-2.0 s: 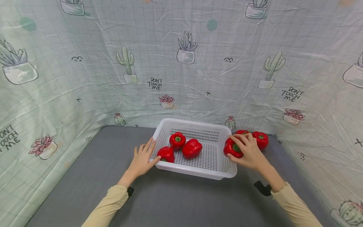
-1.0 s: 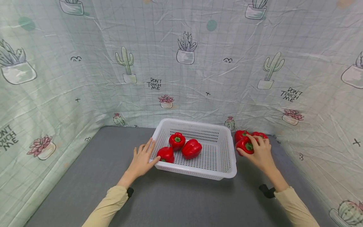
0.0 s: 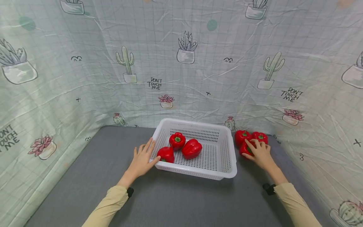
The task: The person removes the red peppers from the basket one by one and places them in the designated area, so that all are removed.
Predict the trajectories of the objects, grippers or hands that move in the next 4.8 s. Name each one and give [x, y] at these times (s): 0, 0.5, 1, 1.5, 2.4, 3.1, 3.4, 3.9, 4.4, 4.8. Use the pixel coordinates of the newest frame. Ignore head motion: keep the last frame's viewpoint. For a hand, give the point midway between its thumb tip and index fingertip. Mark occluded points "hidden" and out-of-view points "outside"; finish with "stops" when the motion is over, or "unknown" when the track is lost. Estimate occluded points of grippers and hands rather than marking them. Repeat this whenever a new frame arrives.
right hand: [244, 148] [243, 151] [243, 153] [243, 154] [242, 150] [227, 132] [215, 124] [197, 124] [184, 130] [177, 133]

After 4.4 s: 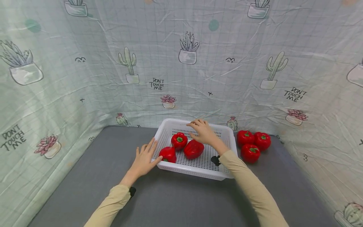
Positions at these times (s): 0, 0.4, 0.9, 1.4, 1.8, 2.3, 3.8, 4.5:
red bell pepper: [179, 141] [179, 141] [179, 141] [178, 142] [178, 142] [178, 141] [192, 138] [220, 143]
right hand: [186, 130] [179, 133] [173, 138] [175, 142] [175, 142] [175, 142] [189, 139] [217, 144]

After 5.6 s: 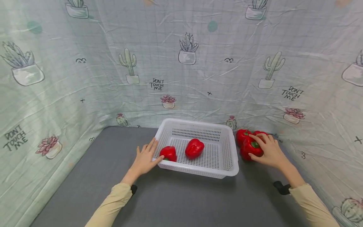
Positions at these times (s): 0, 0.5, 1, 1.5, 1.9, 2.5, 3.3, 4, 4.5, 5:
red bell pepper: [253, 147] [264, 147] [268, 148] [269, 150] [267, 152] stops
right hand: [250, 146] [260, 148] [266, 147] [266, 149] [265, 151] [264, 152] [265, 152] [254, 143] [236, 139] [220, 137]

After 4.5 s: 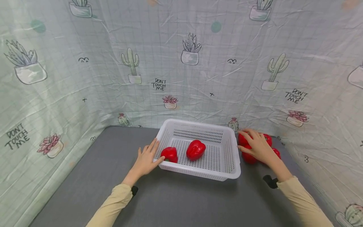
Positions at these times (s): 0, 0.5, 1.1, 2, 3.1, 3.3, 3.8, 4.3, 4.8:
right hand: [239, 141] [222, 138] [203, 132] [192, 141] [195, 151] stops

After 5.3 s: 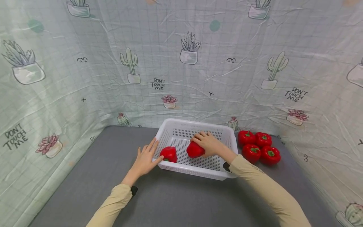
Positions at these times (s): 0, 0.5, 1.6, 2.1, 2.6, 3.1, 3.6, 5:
red bell pepper: [196, 148] [199, 144] [214, 144] [221, 147] [229, 150] [241, 153] [254, 158] [255, 165]
right hand: [195, 150] [195, 148] [209, 147] [216, 149] [226, 151] [239, 153] [253, 158] [255, 164]

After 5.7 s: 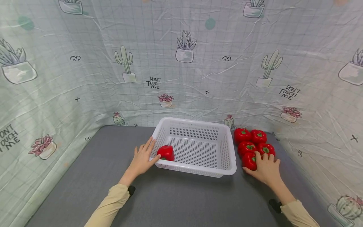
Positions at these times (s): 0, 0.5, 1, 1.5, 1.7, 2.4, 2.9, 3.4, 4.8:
right hand: [251, 162] [252, 162] [252, 162] [248, 156] [244, 152] [225, 140] [209, 130] [189, 127] [166, 153]

